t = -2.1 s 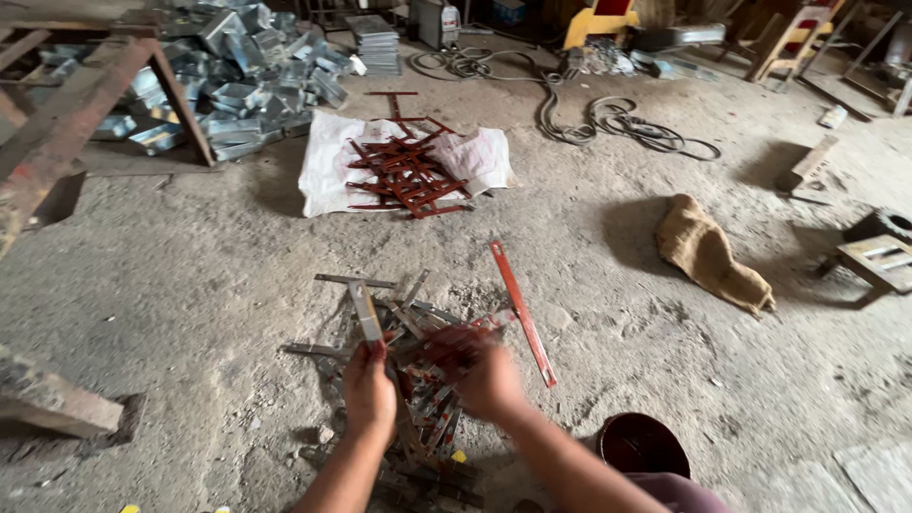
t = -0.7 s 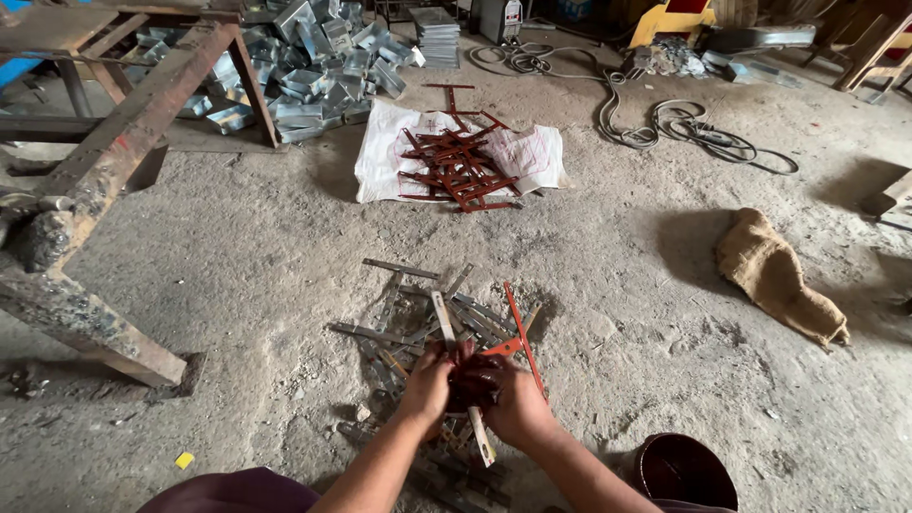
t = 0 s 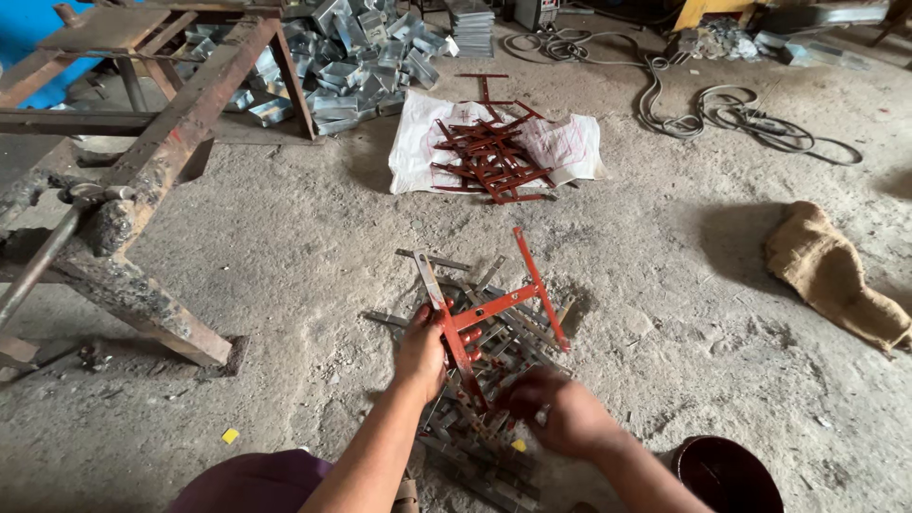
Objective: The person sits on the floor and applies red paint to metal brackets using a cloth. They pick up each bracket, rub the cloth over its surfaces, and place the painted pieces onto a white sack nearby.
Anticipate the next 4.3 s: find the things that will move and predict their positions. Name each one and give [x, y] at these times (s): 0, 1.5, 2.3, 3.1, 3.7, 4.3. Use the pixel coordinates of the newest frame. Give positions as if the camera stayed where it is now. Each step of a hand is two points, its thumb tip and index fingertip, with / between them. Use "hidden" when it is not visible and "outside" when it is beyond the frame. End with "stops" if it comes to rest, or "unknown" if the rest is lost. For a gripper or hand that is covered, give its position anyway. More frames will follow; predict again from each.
H-shaped metal bracket: [493, 308] [529, 361] [462, 379] [525, 383] [526, 343] [487, 312]
red paint-soaked cloth: [524, 395] [512, 339] [598, 334] [521, 336] [499, 373] [512, 396]
left hand: [439, 313]/[450, 303] [477, 339]/[505, 342] [449, 375]/[473, 362] [504, 380]/[512, 373] [474, 358]/[488, 330] [459, 328]/[454, 318]
right hand: [523, 416]/[504, 406] [510, 339]/[506, 339] [592, 338]/[594, 329] [517, 336]/[511, 331] [514, 388]/[502, 367] [516, 413]/[498, 403]

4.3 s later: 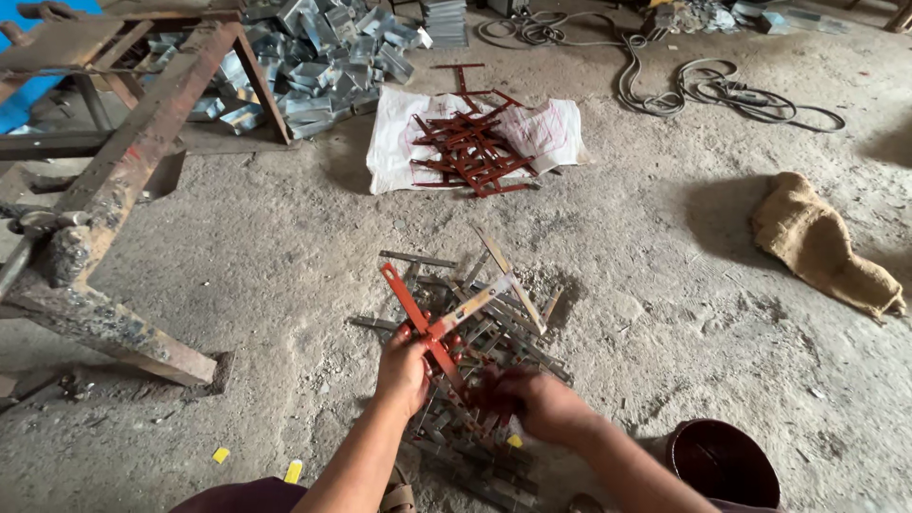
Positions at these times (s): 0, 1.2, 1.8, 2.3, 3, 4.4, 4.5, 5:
H-shaped metal bracket: [469, 309] [512, 330] [518, 323] [496, 318] [499, 325] [466, 303] [448, 294] [462, 375]
red paint-soaked cloth: [502, 392] [502, 343] [500, 340] [634, 278] [602, 311] [574, 327] [564, 337] [663, 299]
left hand: [441, 328]/[437, 318] [432, 342]/[441, 339] [424, 342]/[430, 333] [408, 323]/[419, 320] [414, 322]/[430, 321] [382, 310]/[396, 310] [363, 304]/[377, 305] [408, 341]/[414, 347]
right hand: [507, 408]/[488, 400] [507, 355]/[490, 330] [497, 356]/[477, 340] [631, 287]/[631, 276] [595, 323]/[601, 302] [566, 341]/[556, 336] [559, 360]/[547, 354] [671, 293]/[667, 283]

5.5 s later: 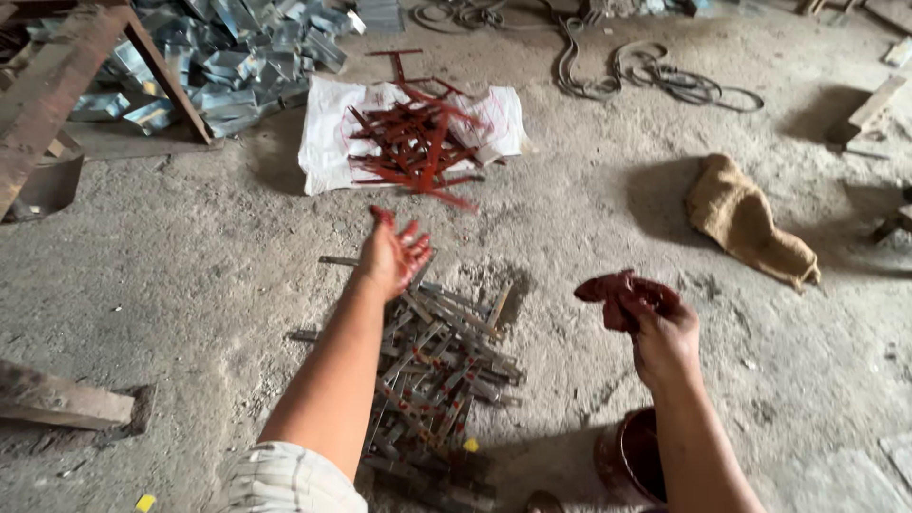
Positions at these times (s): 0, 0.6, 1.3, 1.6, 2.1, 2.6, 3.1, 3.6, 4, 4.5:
H-shaped metal bracket: [432, 145] [410, 145] [410, 145] [410, 145] hidden hidden hidden hidden hidden hidden
H-shaped metal bracket: hidden [408, 349] [421, 337] [419, 320] [456, 312] [404, 307] [431, 317] [424, 317] [472, 347] [476, 356]
red paint-soaked cloth: [621, 298] [599, 317] [556, 323] [560, 332] [546, 311] [531, 357] [543, 317] [584, 316] [444, 364] [442, 388]
left hand: [374, 213]/[394, 218] [369, 387]/[367, 409] [395, 354]/[393, 382] [386, 329]/[388, 336] [389, 298]/[392, 307] [311, 321]/[319, 328] [326, 327]/[342, 330] [338, 325]/[353, 330] [395, 344]/[407, 342] [408, 351]/[422, 346]
right hand: [625, 287]/[619, 283] [602, 303]/[594, 304] [559, 321]/[552, 304] [561, 337]/[551, 317] [544, 320]/[536, 305] [525, 370]/[512, 360] [539, 325]/[529, 312] [559, 325]/[559, 309] [451, 389]/[431, 371] [440, 393]/[427, 370]

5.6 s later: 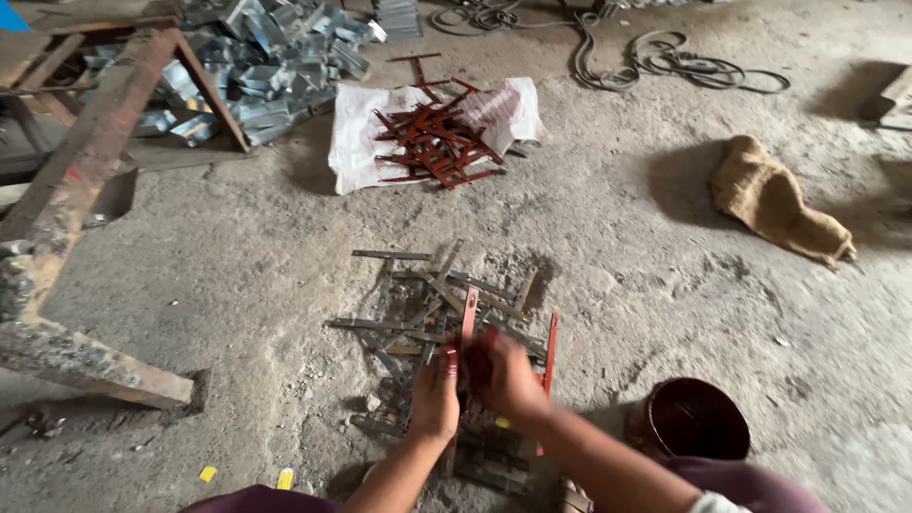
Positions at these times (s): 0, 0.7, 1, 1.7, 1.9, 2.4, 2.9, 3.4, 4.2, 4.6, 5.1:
H-shaped metal bracket: [506, 373] [468, 327] [464, 322] [429, 351] [444, 370] [464, 364] [456, 343] [497, 382] [474, 372] [472, 354] [464, 334]
red paint-soaked cloth: [480, 359] [442, 417] [437, 358] [527, 314] [498, 337] [494, 348] [493, 345] [493, 298] [489, 289] [511, 285] [438, 387]
left hand: [447, 353]/[468, 365] [408, 335]/[416, 328] [407, 332]/[416, 325] [412, 326]/[424, 317] [435, 345]/[452, 338] [433, 342]/[411, 319] [421, 343]/[433, 338] [464, 372]/[475, 377] [442, 362]/[455, 366] [418, 346]/[436, 349] [404, 342]/[417, 336]
right hand: [472, 350]/[467, 345] [434, 432]/[424, 420] [436, 374]/[421, 348] [529, 306]/[523, 294] [499, 335]/[490, 317] [483, 351]/[478, 335] [480, 350]/[473, 340] [488, 304]/[491, 288] [476, 297]/[472, 295] [486, 297]/[497, 276] [440, 406]/[431, 389]

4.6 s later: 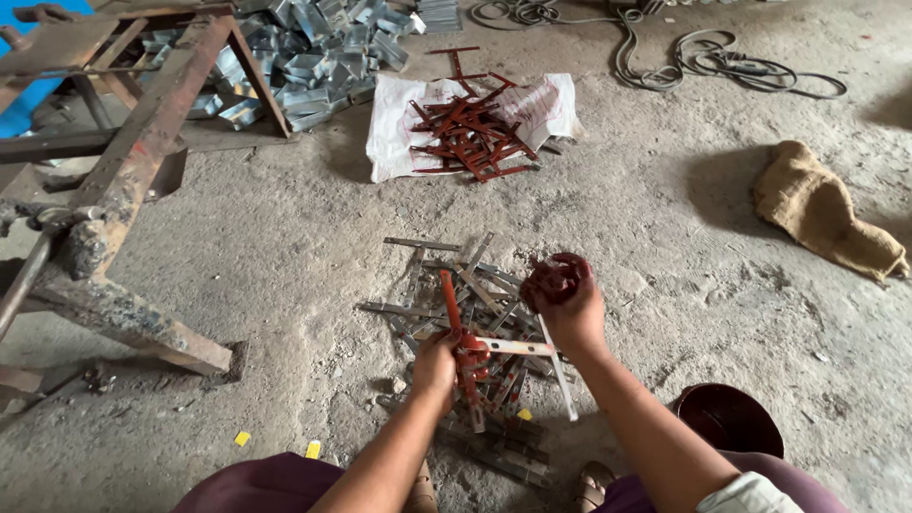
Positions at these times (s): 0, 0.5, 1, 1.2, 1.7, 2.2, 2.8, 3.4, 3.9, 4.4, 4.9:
H-shaped metal bracket: [510, 348] [502, 328] [469, 297] [465, 300] [500, 327] [506, 321] [489, 314] [479, 309] [495, 332] [464, 289] [410, 242]
red paint-soaked cloth: [554, 281] [477, 377] [469, 400] [526, 327] [493, 328] [464, 342] [575, 287] [571, 297] [658, 229] [572, 292] [581, 346]
left hand: [457, 336]/[475, 340] [443, 331]/[456, 326] [404, 319]/[417, 314] [402, 318]/[413, 312] [431, 333]/[440, 328] [432, 332]/[446, 329] [407, 322]/[419, 320] [403, 316]/[418, 318] [403, 317]/[420, 320] [383, 300]/[398, 297] [339, 298]/[356, 294]
right hand: [528, 291]/[541, 271] [478, 396]/[470, 379] [458, 428]/[457, 423] [515, 339]/[510, 335] [494, 337]/[471, 323] [484, 341]/[476, 323] [576, 295]/[581, 278] [575, 304]/[567, 283] [646, 252]/[636, 233] [574, 301]/[562, 289] [572, 351]/[563, 351]

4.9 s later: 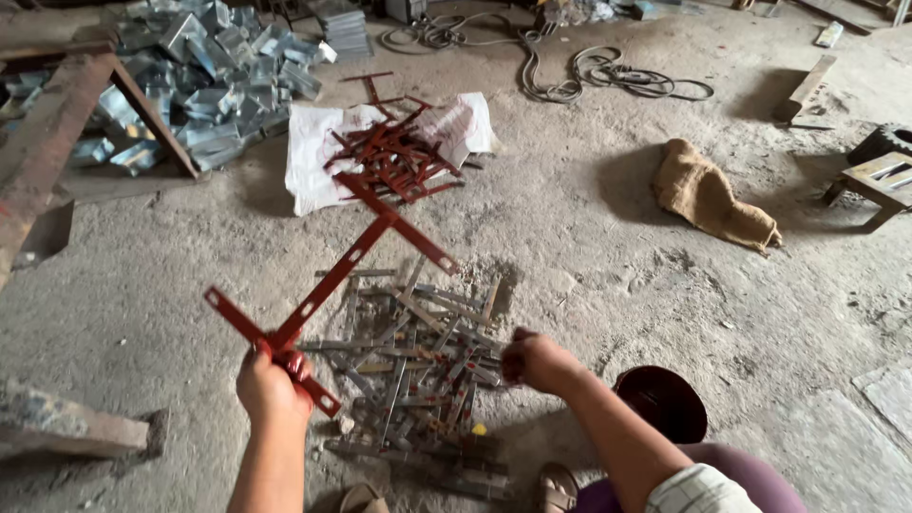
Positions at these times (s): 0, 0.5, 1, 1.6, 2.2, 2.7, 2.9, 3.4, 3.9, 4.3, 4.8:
H-shaped metal bracket: [332, 279] [424, 383] [397, 159] hidden hidden hidden hidden hidden hidden hidden hidden
H-shaped metal bracket: [346, 308] [346, 308] [346, 308] [346, 308] [346, 308] [341, 297] [343, 308] [379, 355] [375, 356] [370, 332] [387, 341]
red paint-soaked cloth: [514, 359] [568, 260] [594, 223] [650, 230] hidden hidden hidden hidden hidden hidden hidden
dark red paint can: [658, 406] [658, 406] [658, 406] [658, 406] [658, 406] [603, 367] [572, 335] [550, 321] [585, 363] stops
left hand: [260, 349]/[279, 342] [387, 353]/[392, 359] [438, 296]/[445, 294] [373, 374]/[379, 371] [360, 385]/[357, 390] [362, 349]/[364, 334] [359, 356]/[361, 355] [372, 445]/[384, 431] [346, 390]/[323, 395] [340, 355]/[334, 357] [354, 366]/[356, 363]
right hand: [508, 366]/[499, 367] [571, 271]/[566, 254] [608, 228]/[601, 217] [662, 201]/[646, 196] [630, 375]/[637, 379] [614, 402]/[623, 407] [589, 384]/[597, 384] [563, 371]/[565, 366] [583, 360]/[585, 368] [574, 390]/[576, 399] [565, 388]/[566, 393]

